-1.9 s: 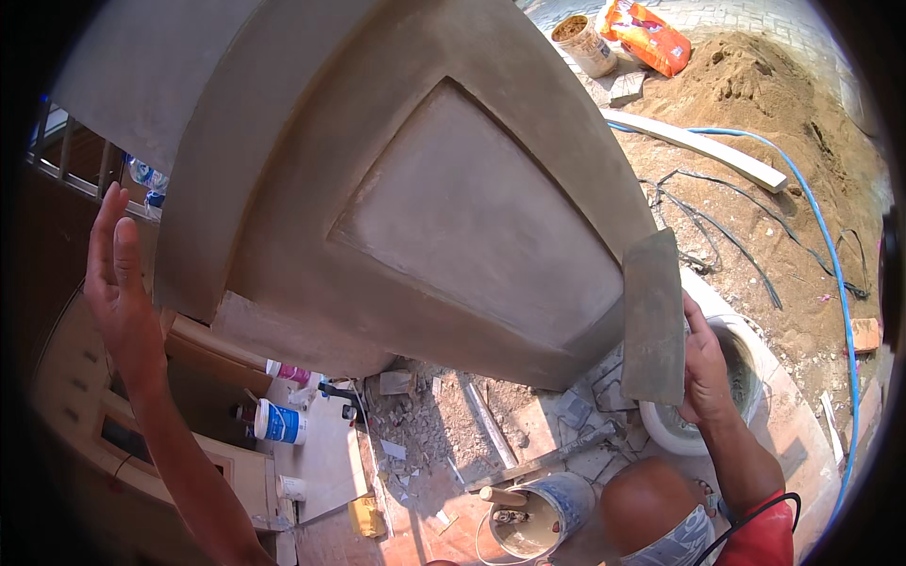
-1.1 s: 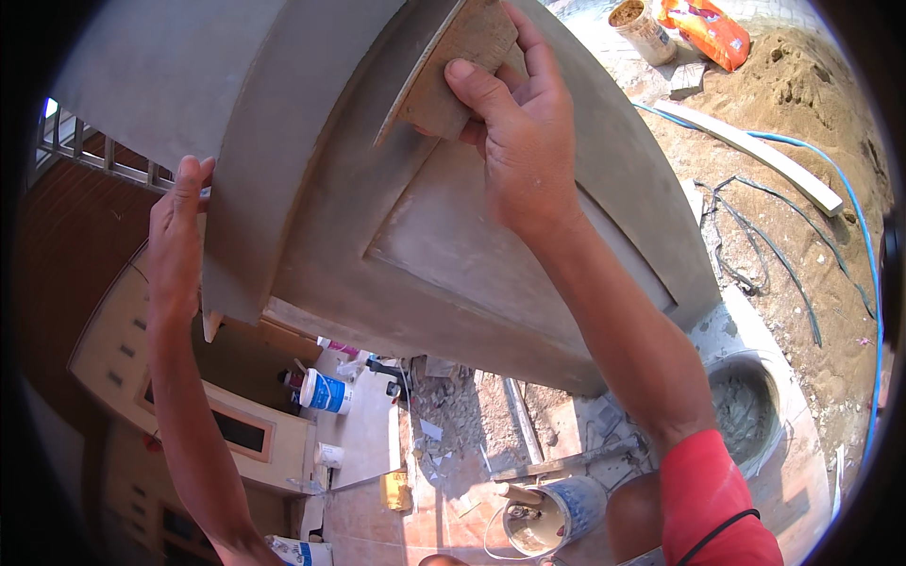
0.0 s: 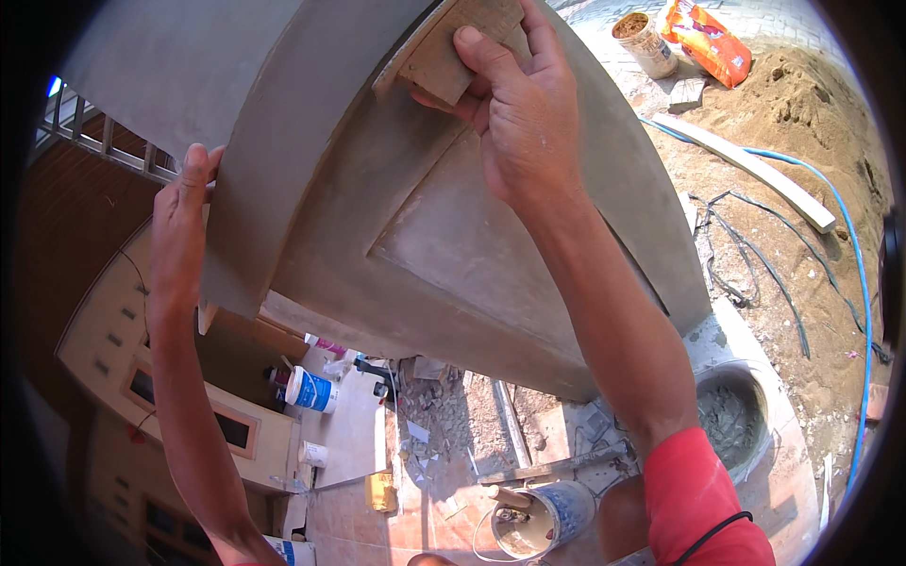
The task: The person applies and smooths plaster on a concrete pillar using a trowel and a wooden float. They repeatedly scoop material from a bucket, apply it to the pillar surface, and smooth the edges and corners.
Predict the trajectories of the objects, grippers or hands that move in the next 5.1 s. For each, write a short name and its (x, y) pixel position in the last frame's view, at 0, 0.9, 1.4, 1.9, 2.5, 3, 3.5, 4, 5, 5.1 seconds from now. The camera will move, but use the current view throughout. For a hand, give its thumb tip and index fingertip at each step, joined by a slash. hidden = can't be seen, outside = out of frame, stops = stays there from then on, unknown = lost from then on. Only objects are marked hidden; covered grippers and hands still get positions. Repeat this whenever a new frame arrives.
flat plastering float with wooden handle: (450, 50) (500, 37) (526, 60) (371, 146) (435, 161) (487, 36) (458, 48) (488, 83) (332, 169) (324, 180)
left hand: (193, 150)/(222, 154) (206, 150)/(232, 150) (211, 151)/(233, 153) (206, 151)/(230, 150) (199, 158)/(222, 149) (196, 159)/(214, 150) (195, 158)/(214, 148) (185, 157)/(209, 147) (195, 142)/(221, 135) (195, 142)/(222, 135)
right hand: (459, 48)/(481, 15) (528, 39)/outside (543, 40)/(563, 9) (376, 144)/(411, 99) (440, 166)/(459, 106) (516, 43)/outside (494, 46)/(475, 15) (542, 32)/(545, 5) (389, 198)/(346, 168) (382, 204)/(335, 177)

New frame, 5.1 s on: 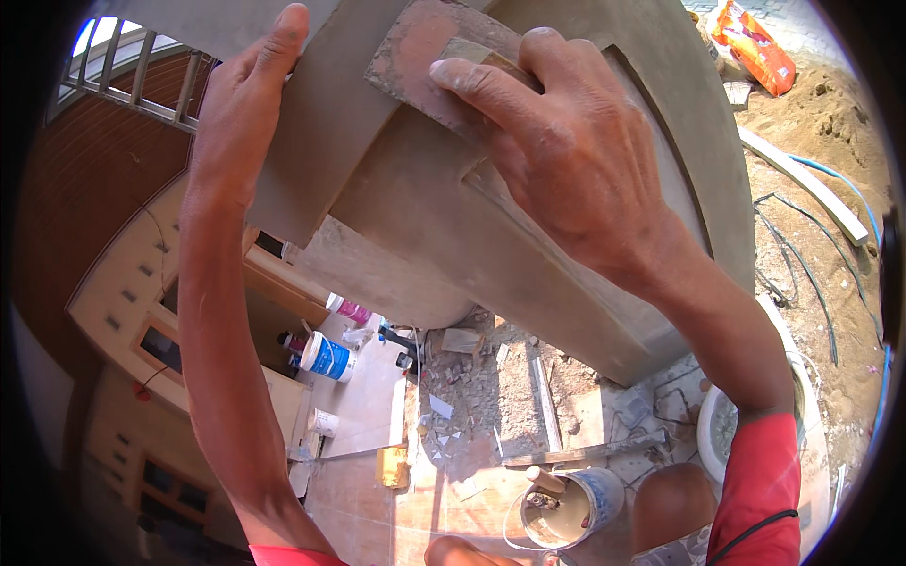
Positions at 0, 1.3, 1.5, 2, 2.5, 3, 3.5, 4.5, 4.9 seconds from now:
flat plastering float with wooden handle: (447, 71) (480, 147) (481, 144) (433, 124) (444, 175) (370, 156) (522, 159) (498, 36) (676, 52)
right hand: (508, 111)/(464, 67) (505, 110)/(525, 52) (522, 123)/(537, 68) (455, 103)/(481, 55) (448, 179)/(469, 121) (375, 174)/(404, 116) (531, 145)/(559, 89) (562, 25)/outside outside

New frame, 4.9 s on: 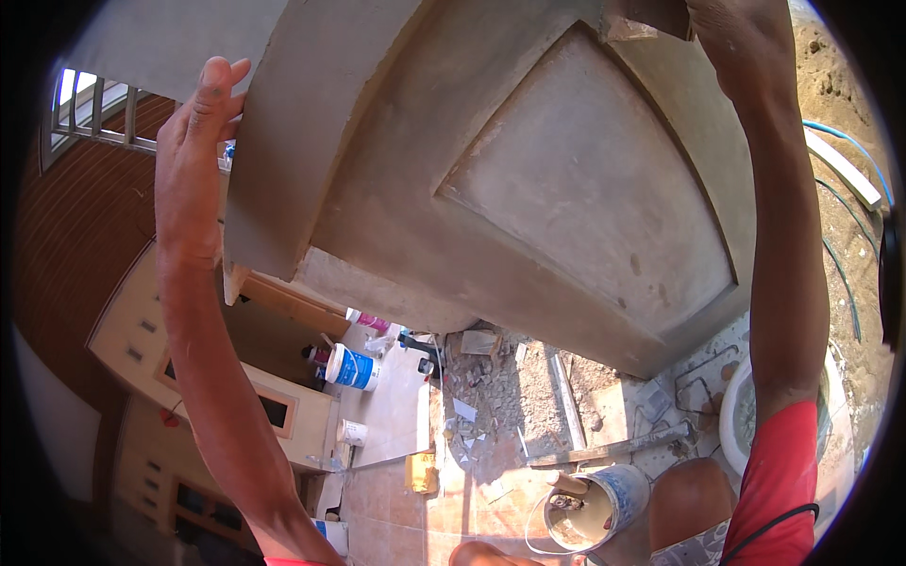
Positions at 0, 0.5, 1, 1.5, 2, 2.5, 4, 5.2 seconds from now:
flat plastering float with wooden handle: (648, 17) (369, 123) (444, 95) (476, 82) (466, 147) outside (494, 81) (578, 172)
left hand: (217, 66)/(241, 70) (214, 66)/(239, 69) (220, 65)/(239, 70) (207, 68)/(235, 70) (211, 69)/(234, 71) (216, 75)/(240, 74) (229, 71)/(247, 76) (231, 48)/(253, 49)
right hand: outside (387, 99)/(420, 44) (472, 57)/(489, 22) (507, 45)/(522, 4) (470, 143)/(480, 83) (541, 22)/outside (528, 46)/(529, 16) (602, 144)/(579, 99)

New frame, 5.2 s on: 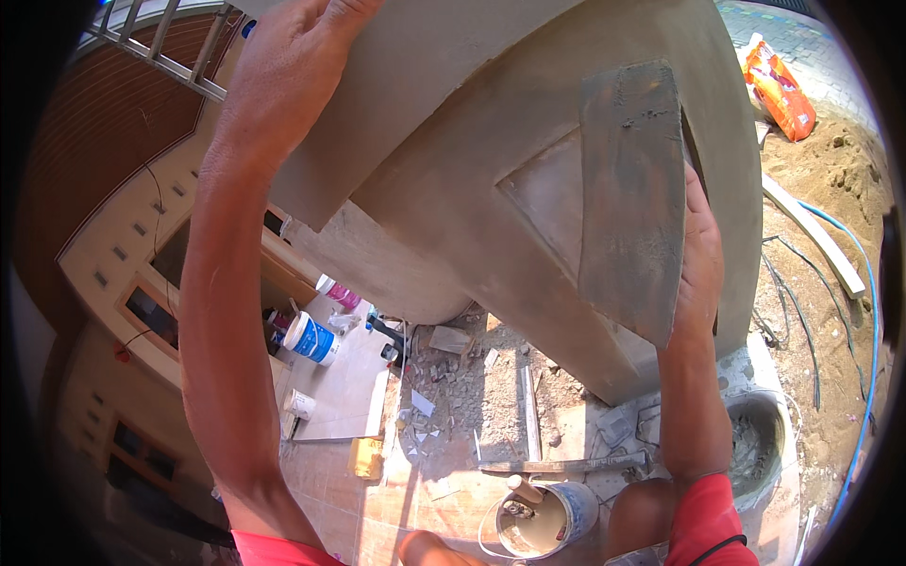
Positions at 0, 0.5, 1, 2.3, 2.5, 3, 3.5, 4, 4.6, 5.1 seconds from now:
flat plastering float with wooden handle: (631, 201) (646, 160) (753, 136) (747, 450) (686, 464) (545, 532) (567, 528) (567, 512) (584, 498) (587, 494)
worn metal trowel with dark handle: (518, 509) (518, 509) (518, 509) (518, 509) (518, 509) (518, 509) (518, 509) (518, 509) (543, 504) (531, 509)
left hand: outside (264, 258)/(227, 167) (431, 462)/(422, 429) (427, 486)/(418, 450) (425, 487)/(416, 442) (269, 408)/(273, 372) unknown
right hand: (662, 184)/(646, 140) (651, 183)/(686, 112) (786, 163)/(753, 109) (751, 453)/(751, 437) (706, 460)/(703, 444) (550, 526)/(550, 521) (559, 518)/(563, 513) (563, 504)/(567, 496) (581, 489)/(587, 484) (588, 481)/(590, 477)

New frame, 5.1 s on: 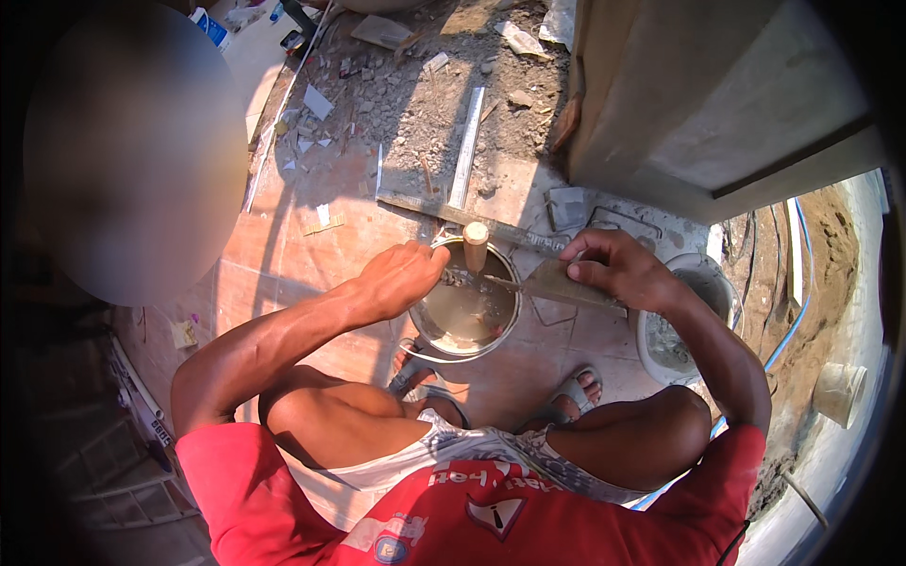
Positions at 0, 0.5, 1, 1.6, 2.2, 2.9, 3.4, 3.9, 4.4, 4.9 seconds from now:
flat plastering float with wooden handle: (559, 287) (635, 248) (689, 266) (653, 268) (650, 259) (644, 272) (677, 281) (769, 344) (755, 345) (812, 287)
round-bladed trowel with light wooden handle: (476, 252) (476, 252) (476, 252) (476, 252) (476, 252) (476, 252) (448, 278) (687, 294) (716, 288) (711, 282)
worn metal trowel with dark handle: (457, 277) (466, 241) (587, 292) stops
left hand: (425, 273)/(426, 264) (390, 254)/(407, 224) (556, 258)/(554, 246) (481, 333)/(487, 321) (429, 316)/(445, 300) (484, 265)/(476, 231) (418, 290)/(400, 252) (692, 269)/(670, 239) (720, 288)/(728, 256) (742, 152)/(788, 102)
right hand: (570, 271)/(566, 263) (659, 228)/(646, 226) (716, 255)/(706, 248) (680, 256)/(672, 250) (674, 246)/(665, 238) (670, 261)/(661, 253) (705, 272)/(695, 262) (785, 351)/(780, 340) (770, 348)/(768, 339) (815, 305)/(835, 259)

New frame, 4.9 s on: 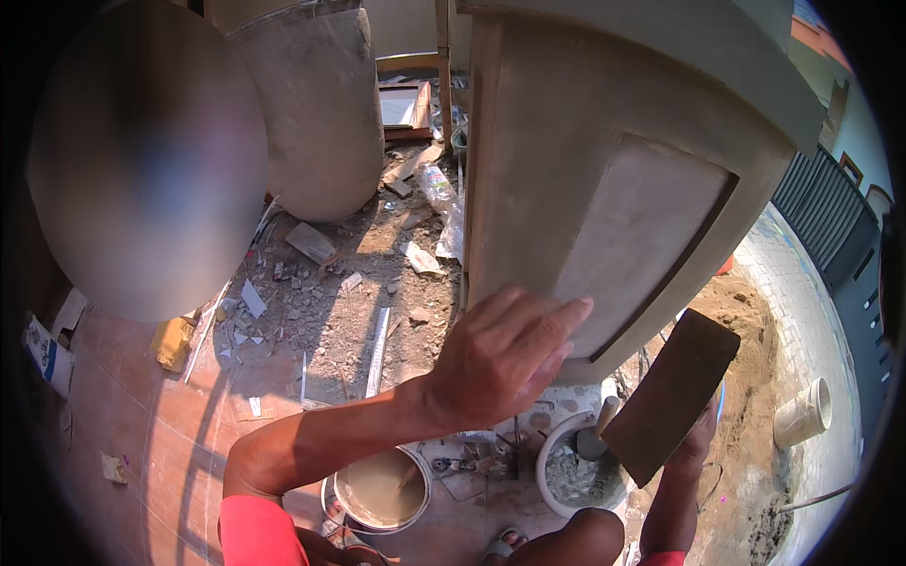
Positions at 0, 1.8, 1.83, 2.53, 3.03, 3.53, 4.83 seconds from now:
flat plastering float with wooden handle: (670, 398) (620, 152) (617, 148) (585, 131) (596, 118) (532, 30) (506, 12)
left hand: (549, 350)/(574, 304) outside outside unknown
right hand: (674, 409)/(691, 363) (657, 176)/(649, 127) (656, 170)/(648, 123) (608, 147)/(616, 98) (636, 129)/(648, 103) (541, 42)/(581, 31) (494, 37)/(545, 20)

